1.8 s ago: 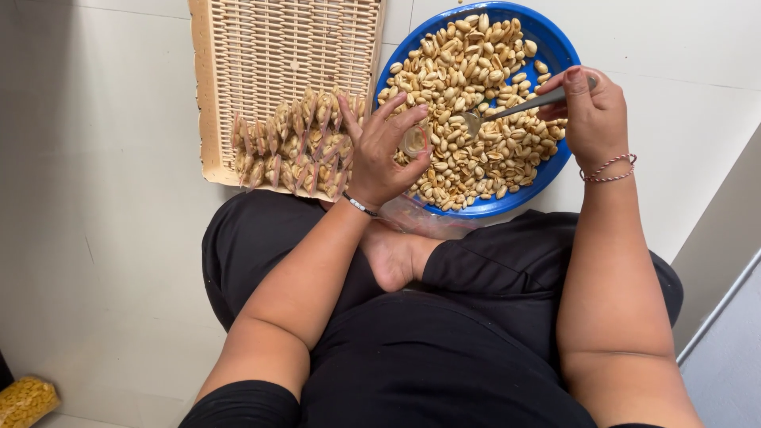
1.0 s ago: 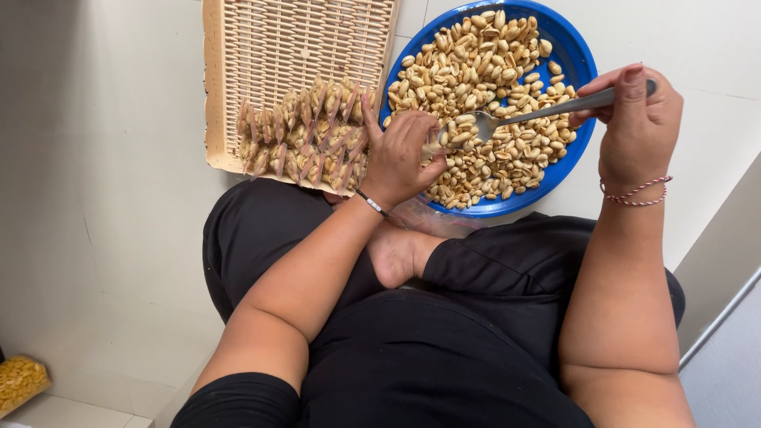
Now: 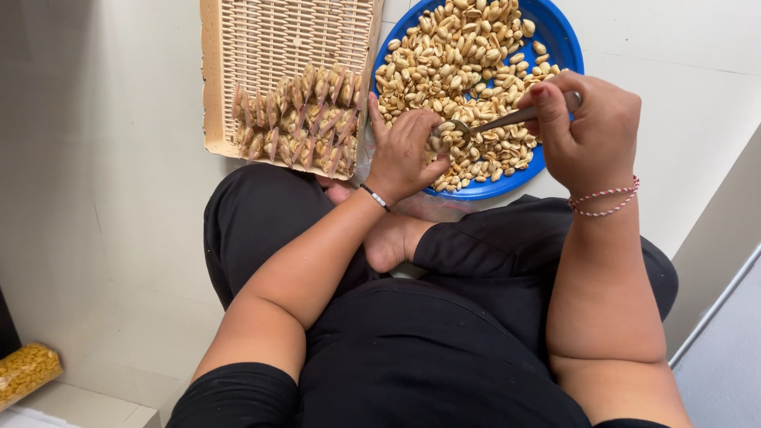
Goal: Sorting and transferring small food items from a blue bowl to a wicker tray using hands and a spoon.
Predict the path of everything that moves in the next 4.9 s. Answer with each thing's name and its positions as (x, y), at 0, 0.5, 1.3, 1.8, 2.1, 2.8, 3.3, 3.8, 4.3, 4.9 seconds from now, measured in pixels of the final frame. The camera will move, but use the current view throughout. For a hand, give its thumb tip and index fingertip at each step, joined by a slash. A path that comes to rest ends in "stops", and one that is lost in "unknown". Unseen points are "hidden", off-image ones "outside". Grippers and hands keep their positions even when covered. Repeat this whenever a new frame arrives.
metal spoon: (509, 119) (512, 124) (498, 142) (566, 93) (520, 92) (555, 97) (498, 135) (488, 147) (482, 153) (558, 74)
left hand: (446, 152)/(440, 122) (446, 153)/(438, 121) (448, 150)/(438, 119) (440, 144)/(438, 125) (444, 147)/(438, 120) (438, 145)/(438, 112) (447, 162)/(450, 114) (446, 155)/(446, 109) (443, 157)/(445, 108) (439, 148)/(439, 106)
right hand: (534, 79)/(530, 102) (533, 93)/(535, 110) (519, 135)/(526, 143) (621, 41)/(606, 65) (563, 55)/(548, 76) (647, 40)/(604, 67) (519, 110)/(522, 118) (504, 145)/(519, 147) (498, 161)/(512, 158) (598, 44)/(588, 60)

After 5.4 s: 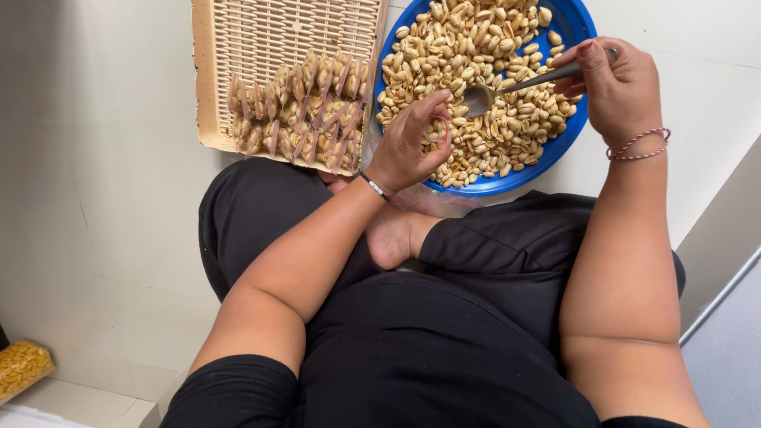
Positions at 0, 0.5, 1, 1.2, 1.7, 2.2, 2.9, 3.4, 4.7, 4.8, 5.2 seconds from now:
metal spoon: (533, 82) (540, 83) (564, 78) (555, 93) (514, 130) (503, 131) (510, 111) (502, 119) stops
small clear plastic zip bag: (436, 131) (436, 132) (434, 130) (436, 128) (438, 136) (437, 139) (429, 128) (428, 144) (444, 141) (445, 142) (443, 130)
left hand: (442, 138)/(443, 92) (443, 138)/(445, 91) (441, 138)/(442, 87) (440, 136)/(439, 84) (444, 141)/(444, 94) (445, 143)/(448, 93) (445, 136)/(424, 77) (442, 148)/(433, 87) (440, 136)/(440, 133) (441, 137)/(441, 136) (444, 148)/(434, 105)
right hand: (582, 43)/(564, 63) (595, 39)/(578, 57) (663, 28)/(617, 51) (659, 44)/(613, 63) (536, 129)/(548, 124) (524, 129)/(528, 128) (551, 136)/(561, 127) (434, 145)/(444, 143) (450, 146)/(453, 141) (450, 146)/(453, 142) (459, 128)/(465, 128)

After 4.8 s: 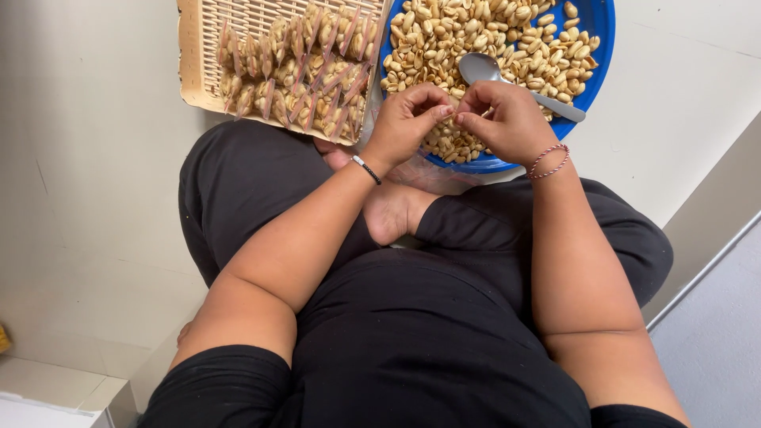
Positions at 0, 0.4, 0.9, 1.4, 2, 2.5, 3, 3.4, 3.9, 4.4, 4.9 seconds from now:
small clear plastic zip bag: (454, 117) (454, 103) (450, 88) (454, 100) (463, 97) (460, 101) (446, 84) (187, 53) (200, 64) (236, 44) (236, 44)
left hand: (451, 111)/(451, 110) (454, 122)/(448, 75) (440, 107)/(447, 60) (444, 114)/(449, 88) (445, 114)/(449, 81) (451, 112)/(455, 95) (441, 94)/(445, 72) (193, 61)/(179, 54) (203, 65)/(190, 57) (403, 124)/(395, 124) (393, 121)/(392, 126)
right hand: (459, 121)/(463, 117) (470, 102)/(477, 103) (479, 106)/(477, 81) (460, 125)/(472, 106) (482, 118)/(479, 45) (468, 105)/(471, 103) (506, 66)/(491, 71) (483, 83)/(474, 75) (458, 101)/(454, 91) (453, 103)/(450, 99) (443, 115)/(440, 108)

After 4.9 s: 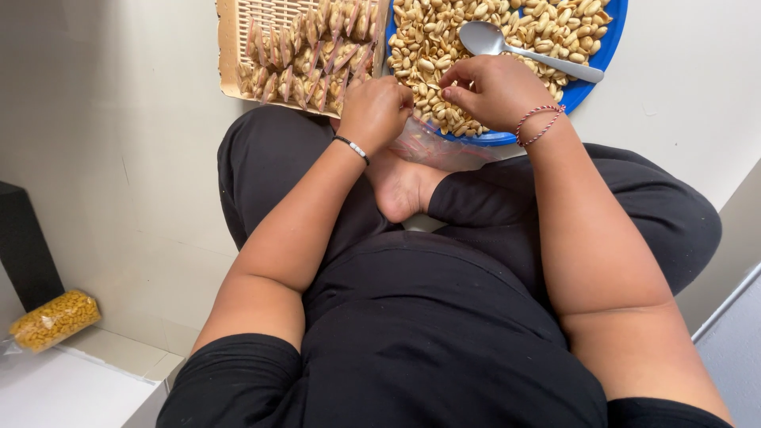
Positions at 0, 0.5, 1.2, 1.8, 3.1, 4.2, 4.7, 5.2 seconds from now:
metal spoon: (529, 55) (529, 55) (529, 55) (529, 55) (529, 55) (531, 66) (516, 44) (516, 90)
small clear plastic zip bag: (408, 114) (426, 90) (447, 72) (455, 55) (436, 54) (418, 69) (405, 51) (395, 39)
left hand: (405, 105)/(404, 110) (417, 80)/(415, 76) (437, 75)/(436, 77) (464, 67)/(452, 25) (453, 64)/(443, 24) (447, 84)/(424, 35) (431, 64)/(407, 14) (423, 53)/(395, 6)
right hand: (451, 93)/(449, 86) (446, 90)/(440, 79) (463, 71)/(464, 71) (469, 55)/(473, 48) (605, 47)/(633, 23) (599, 84)/(610, 73) (598, 6)/(570, 13) (623, 45)/(587, 71)

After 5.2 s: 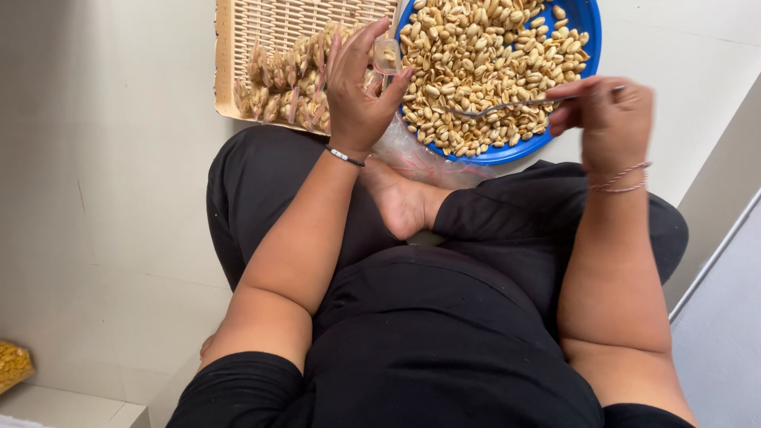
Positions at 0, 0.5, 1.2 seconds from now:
metal spoon: (526, 103) (464, 138) (537, 90)
small clear plastic zip bag: (385, 58) (391, 61) (402, 68)
left hand: (411, 72)/(387, 26) (414, 75)/(392, 31) (424, 84)/(404, 36)
right hand: (593, 71)/(560, 94) (482, 121)/(477, 129) (566, 70)/(555, 79)

